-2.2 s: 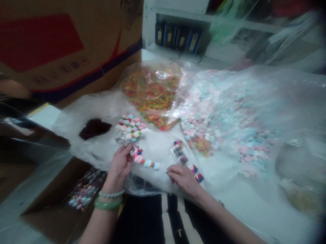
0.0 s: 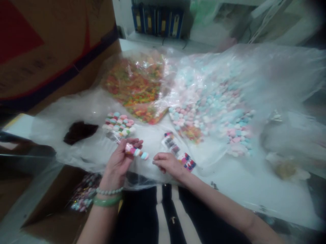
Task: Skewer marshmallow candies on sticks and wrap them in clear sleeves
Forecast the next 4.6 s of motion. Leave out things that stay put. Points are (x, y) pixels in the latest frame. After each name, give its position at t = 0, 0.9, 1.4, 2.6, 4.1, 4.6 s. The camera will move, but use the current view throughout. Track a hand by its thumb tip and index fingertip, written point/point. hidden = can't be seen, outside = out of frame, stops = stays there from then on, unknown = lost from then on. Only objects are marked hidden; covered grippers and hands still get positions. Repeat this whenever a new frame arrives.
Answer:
marshmallow candy skewer: (137, 152) (140, 153) (139, 151) (138, 148) (135, 136) (138, 146)
clear printed candy sleeve: (122, 142) (124, 144) (124, 142) (128, 143) (133, 135) (137, 146)
left hand: (126, 137)/(130, 140) (126, 142)/(134, 145) (129, 141)/(138, 144) (133, 139)/(134, 141) (145, 141)/(141, 137) (153, 153)/(152, 151)
right hand: (153, 164)/(154, 165) (155, 161)/(156, 162) (154, 164)/(154, 167) (151, 159)/(148, 161) (152, 155)/(151, 157) (153, 155)/(147, 155)

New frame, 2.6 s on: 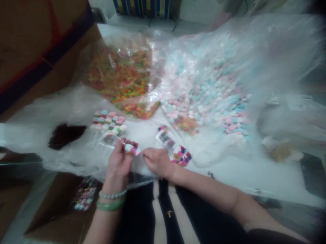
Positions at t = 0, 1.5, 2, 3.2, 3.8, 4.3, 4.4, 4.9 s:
marshmallow candy skewer: (129, 147) (124, 135) (129, 145) (151, 136) (142, 139) stops
clear printed candy sleeve: (117, 143) (122, 134) (127, 145) (151, 135) (142, 138) stops
left hand: (123, 139)/(124, 140) (136, 140)/(131, 136) (145, 151)/(145, 149) (150, 149)/(150, 154) (145, 149)/(144, 152) (146, 148)/(144, 152) (146, 148)/(144, 153) (146, 147)/(147, 150)
right hand: (144, 157)/(141, 159) (145, 153)/(144, 155) (146, 153)/(139, 153) (144, 143)/(146, 138) (171, 145)/(167, 146) (167, 144)/(165, 146) (166, 144)/(164, 147) (163, 145)/(162, 148)

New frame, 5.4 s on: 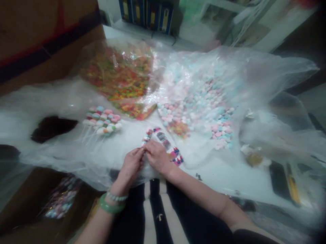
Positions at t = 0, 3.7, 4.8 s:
large bundle of gold twist ties: (254, 159) (253, 156) (186, 162)
left hand: (145, 148)/(142, 155) (191, 162)/(186, 155) (189, 164)/(184, 165)
right hand: (147, 151)/(142, 152) (252, 160)/(251, 161) (194, 157)/(191, 157)

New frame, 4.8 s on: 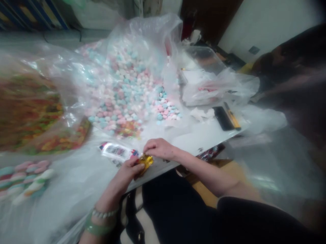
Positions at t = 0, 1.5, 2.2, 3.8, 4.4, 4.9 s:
large bundle of gold twist ties: (146, 162) (131, 179) (116, 181) (51, 216) outside (29, 241)
small bunch of gold twist ties: hidden hidden hidden (85, 173) (86, 163) (90, 158)
left hand: (146, 164)/(144, 166) (140, 173)/(142, 174) (131, 169)/(137, 169) (89, 180)/(94, 183) (84, 193)/(91, 196) (73, 192)/(79, 194)
right hand: (147, 153)/(144, 156) (140, 166)/(139, 170) (136, 167)/(134, 168) (86, 174)/(90, 173) (87, 159)/(90, 159) (94, 159)/(95, 161)

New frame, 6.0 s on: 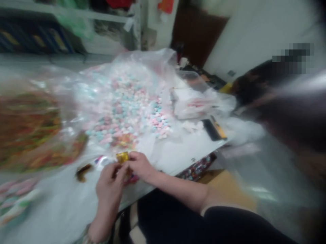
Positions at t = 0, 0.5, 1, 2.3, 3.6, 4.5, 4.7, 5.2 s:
large bundle of gold twist ties: (122, 158) (163, 136) (191, 130) (186, 137) stops
clear printed candy sleeve: hidden hidden hidden (75, 198) outside outside outside (41, 223)
marshmallow candy skewer: hidden hidden hidden (26, 212) (26, 212) (26, 212) (46, 218) (75, 215)
right hand: (124, 166)/(127, 165) (166, 140)/(164, 136) (195, 130)/(195, 129) (89, 197)/(92, 192) outside outside (61, 239)/(67, 242) (75, 228)/(77, 233)

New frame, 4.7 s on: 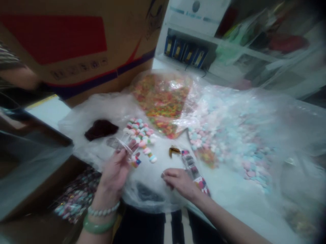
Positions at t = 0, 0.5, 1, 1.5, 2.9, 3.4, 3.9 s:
clear printed candy sleeve: (125, 150) (158, 157) (134, 138) (133, 155) (149, 165) (149, 167) (149, 168)
marshmallow candy skewer: (149, 153) (155, 167) (155, 133) (154, 120) (157, 164) (157, 163) (156, 161)
left hand: (128, 147)/(129, 144) (162, 155)/(160, 154) (139, 137)/(140, 135) (141, 147)/(137, 146) (156, 153)/(154, 152) (157, 161)/(155, 162) (156, 156)/(155, 156)
right hand: (164, 179)/(166, 185) (165, 179)/(167, 185) (167, 142)/(165, 145) (156, 133)/(158, 135) (171, 173)/(166, 175) unknown

